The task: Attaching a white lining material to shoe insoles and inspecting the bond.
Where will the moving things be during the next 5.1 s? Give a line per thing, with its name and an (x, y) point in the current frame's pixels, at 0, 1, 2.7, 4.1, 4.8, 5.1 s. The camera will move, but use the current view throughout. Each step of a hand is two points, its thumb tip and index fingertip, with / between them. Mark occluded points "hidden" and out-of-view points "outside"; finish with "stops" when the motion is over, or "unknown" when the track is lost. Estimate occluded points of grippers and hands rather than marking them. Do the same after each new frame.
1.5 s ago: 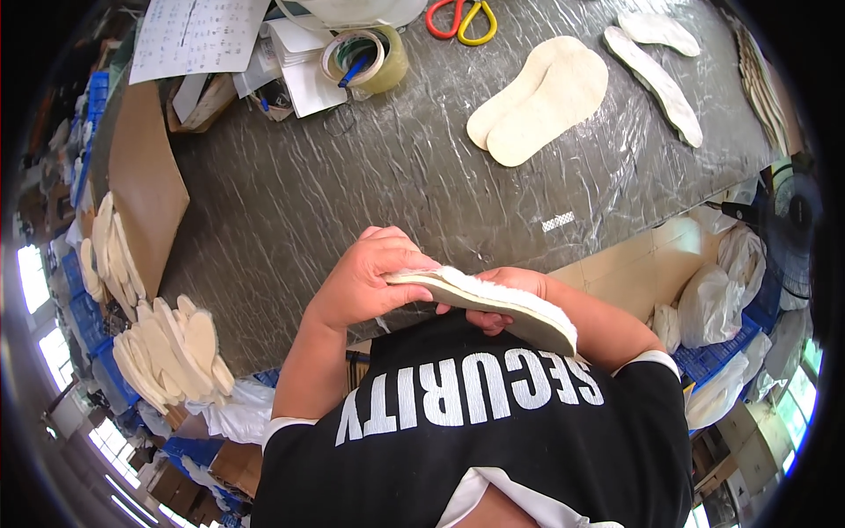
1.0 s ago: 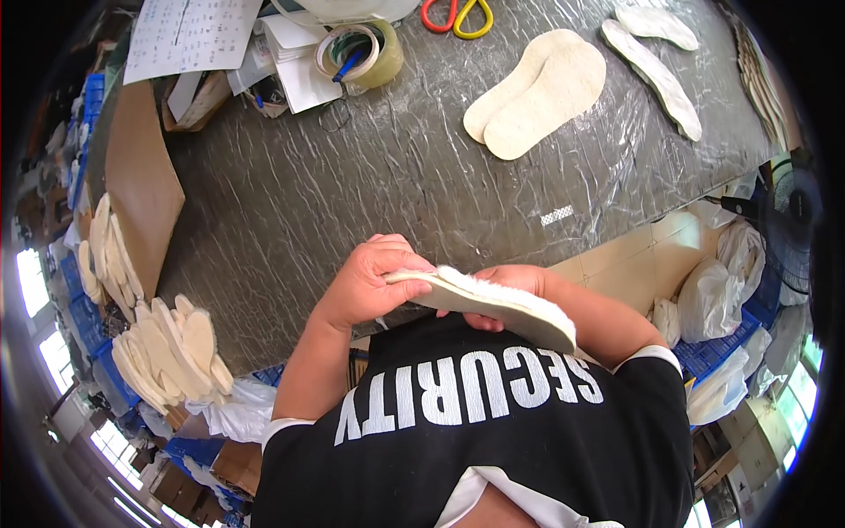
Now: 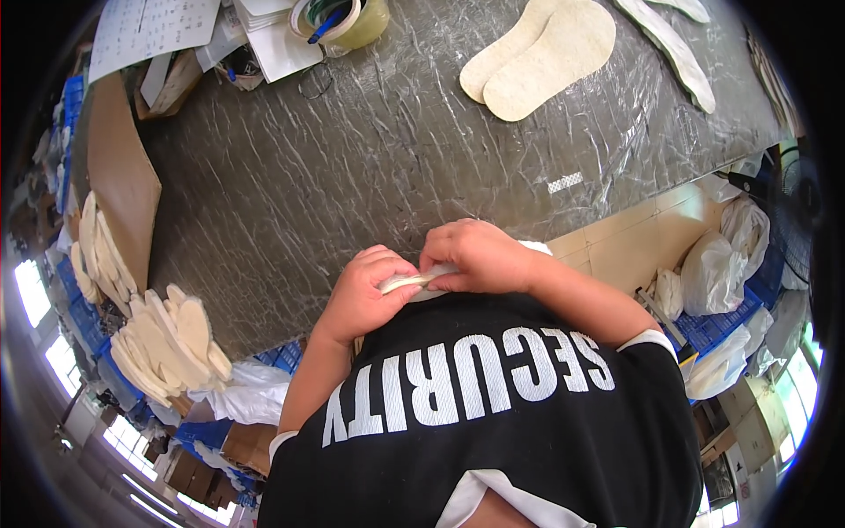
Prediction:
cream insole with white fleece lining: (442, 277) (449, 273) (463, 187) (452, 260) (447, 277) (447, 278)
left hand: (412, 292)/(410, 276) (406, 278)/(406, 269) (434, 258)/(427, 249) (449, 271)/(460, 267) (442, 288)/(449, 284) (447, 287)/(453, 285)
right hand: (437, 289)/(430, 271) (419, 278)/(417, 261) (437, 248)/(471, 182) (464, 245)/(452, 233) (457, 263)/(460, 262) (465, 269)/(467, 267)

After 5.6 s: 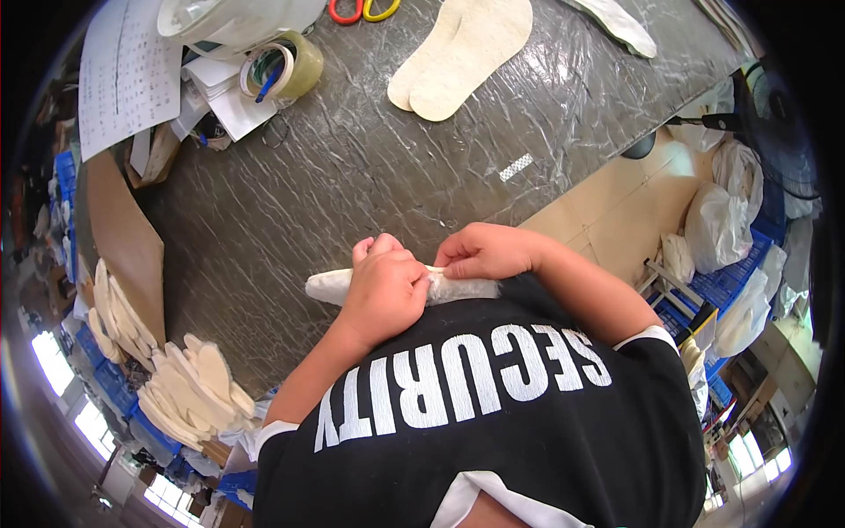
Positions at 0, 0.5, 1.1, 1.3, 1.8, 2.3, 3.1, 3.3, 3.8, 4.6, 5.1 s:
cream insole with white fleece lining: (429, 284) (431, 285) (422, 286) (420, 287) (411, 272) (412, 267) (413, 259) (412, 258) (418, 261) (418, 258) (412, 261)
left hand: (421, 284)/(419, 282) (425, 288)/(420, 287) (409, 297)/(407, 288) (408, 296)/(407, 289) (411, 290)/(411, 289) (410, 297)/(407, 287) (416, 286)/(408, 276) (411, 286)/(398, 270) (411, 271)/(417, 265) (411, 248)/(413, 245) (401, 255)/(394, 239)
right hand: (448, 280)/(441, 276) (453, 299)/(443, 283) (448, 293)/(449, 284) (450, 297)/(447, 285) (451, 293)/(442, 273) (453, 277)/(446, 269) (452, 269)/(445, 261) (454, 265)/(448, 259) (443, 261)/(448, 257) (430, 246)/(425, 243) (425, 259)/(428, 254)

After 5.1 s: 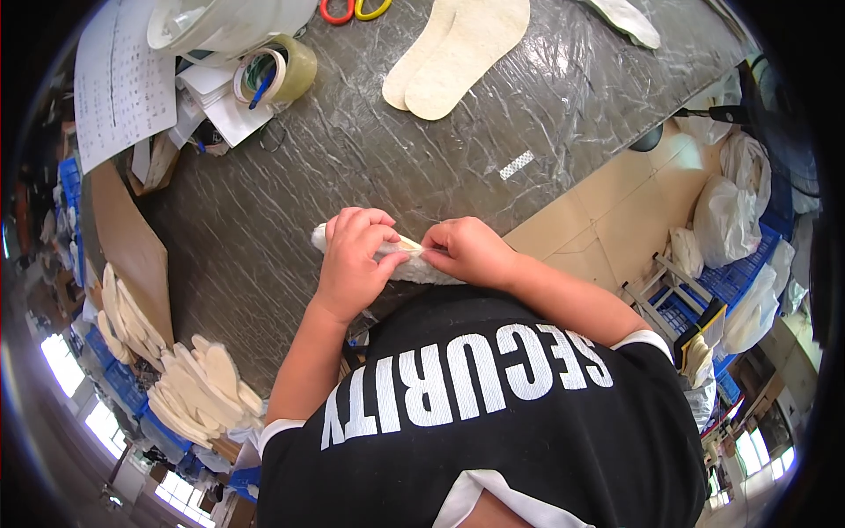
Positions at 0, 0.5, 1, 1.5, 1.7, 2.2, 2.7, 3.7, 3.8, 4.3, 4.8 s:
cream insole with white fleece lining: (412, 261) (410, 264) (410, 267) (408, 271) (409, 274) (408, 276) (411, 273) (398, 213) (396, 214) (410, 213) (396, 229)
left hand: (401, 256)/(393, 241) (399, 254)/(394, 251) (397, 257)/(397, 257) (393, 261)/(393, 262) (394, 262)/(395, 263) (390, 269)/(392, 259) (396, 266)/(394, 262) (384, 257)/(386, 250) (376, 231)/(373, 216) (392, 206)/(385, 181) (417, 217)/(405, 212)
right hand: (426, 259)/(429, 254) (426, 262)/(430, 258) (415, 265)/(421, 258) (414, 269)/(421, 261) (411, 269)/(415, 262) (413, 271)/(420, 267) (417, 267)/(422, 264) (431, 241)/(420, 225) (417, 222)/(402, 203) (419, 179)/(400, 149) (472, 163)/(469, 130)

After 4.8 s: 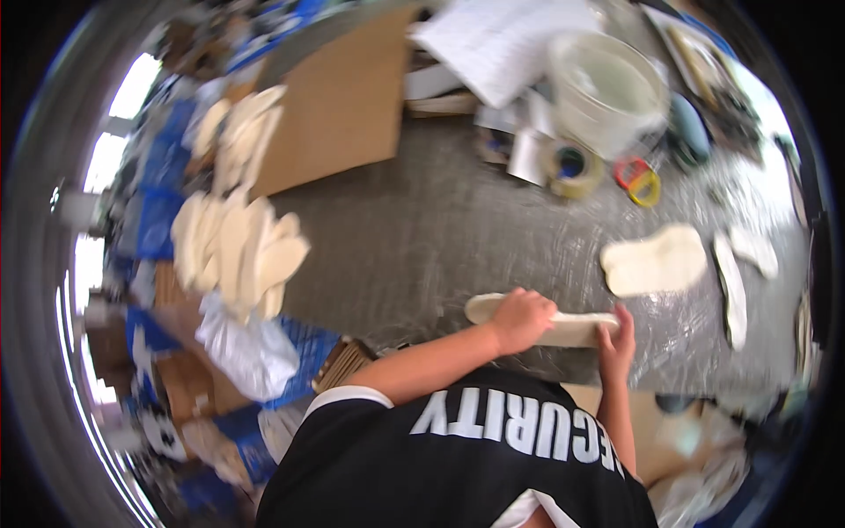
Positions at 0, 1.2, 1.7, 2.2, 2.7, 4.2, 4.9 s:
cream insole with white fleece lining: (554, 327) (272, 267) (272, 267) hidden hidden hidden hidden
cream felt insole: (656, 268) (663, 267) (637, 307) (707, 321) (709, 344) (645, 335) (602, 329)
cream felt insole: (647, 247) (647, 247) (612, 288) (693, 302) (632, 269) (649, 262) (649, 262)
white fleece lining piece: (730, 288) (730, 288) (730, 288) (730, 288) (730, 288) (728, 295) (701, 326)
left hand: (546, 329)/(544, 319) (350, 251)/(343, 233) (561, 292)/(575, 283) (577, 279)/(571, 276) (568, 250)/(566, 255) (717, 274)/(728, 263) (576, 339)/(577, 310)
right hand: (598, 329)/(614, 309) (608, 285)/(623, 278) (584, 309)/(586, 314) (690, 343)/(689, 342) (734, 390)/(734, 387) (729, 341)/(726, 343) (723, 367)/(725, 362)

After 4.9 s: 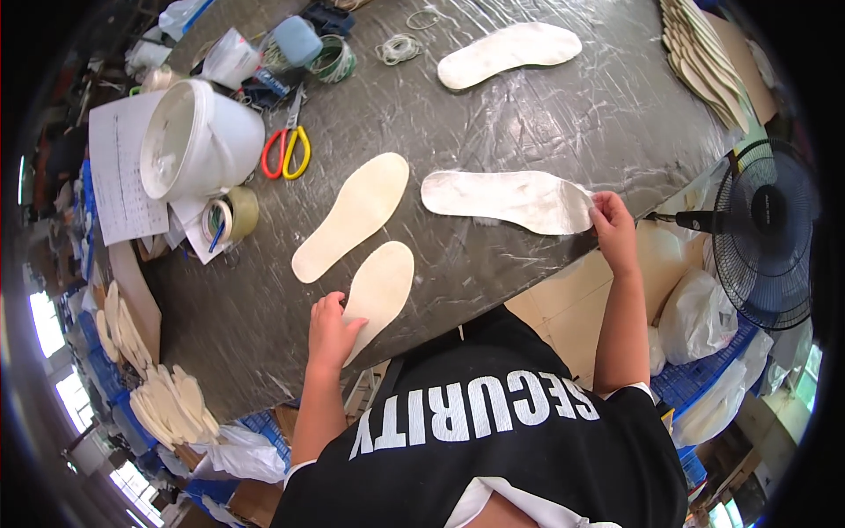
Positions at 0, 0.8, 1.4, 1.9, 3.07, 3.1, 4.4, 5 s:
cream felt insole: (374, 298) (291, 314) (205, 416) (281, 352) (348, 330) (348, 329) (351, 324) (351, 318)
white fleece lining piece: (508, 198) (511, 279) (308, 372) (355, 317) (390, 286) stops
left hand: (360, 322)/(342, 299) (304, 340)/(311, 286) (204, 432)/(202, 382) (289, 384)/(280, 315) (337, 358)/(321, 314) (337, 358)/(321, 313) (335, 351)/(324, 303) (337, 346)/(323, 296)
right hand: (590, 211)/(589, 204) (541, 296)/(544, 284) (338, 357)/(335, 351) (415, 289)/(415, 285) (412, 325)/(404, 297) stops

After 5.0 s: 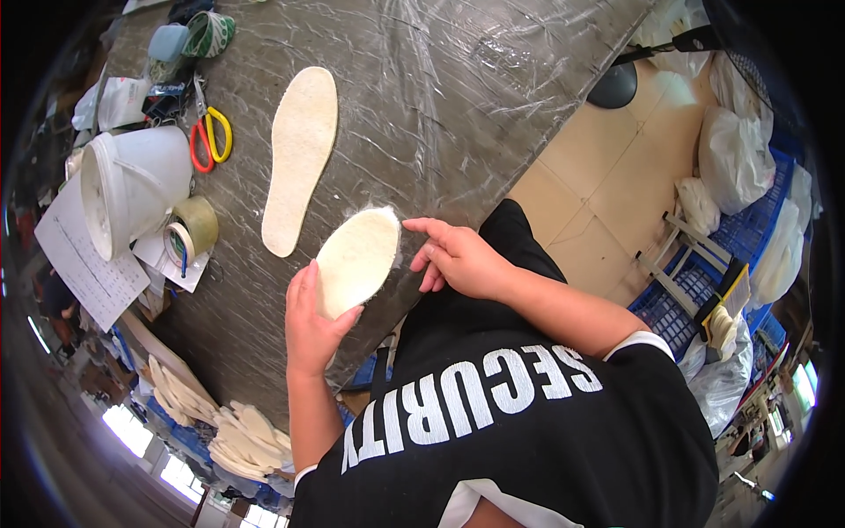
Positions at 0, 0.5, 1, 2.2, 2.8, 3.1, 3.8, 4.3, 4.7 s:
white fleece lining piece: (376, 211) (376, 211) (376, 211) (376, 211) (328, 299) (336, 296) (329, 286) (322, 288) (321, 291)
left hand: (354, 311)/(313, 262) (357, 310)/(313, 260) (370, 307)/(323, 258) (333, 304)/(327, 303) (338, 338)/(329, 330) (334, 322)/(332, 314) (336, 308)/(342, 303) (332, 308)/(334, 303) (330, 311)/(333, 307)
right hand: (429, 252)/(404, 228) (429, 255)/(401, 226) (389, 296)/(323, 259) (417, 286)/(350, 239) (378, 311)/(325, 297) (370, 321)/(317, 313) (366, 299)/(306, 291) (365, 295)/(308, 284) (365, 293)/(310, 282)

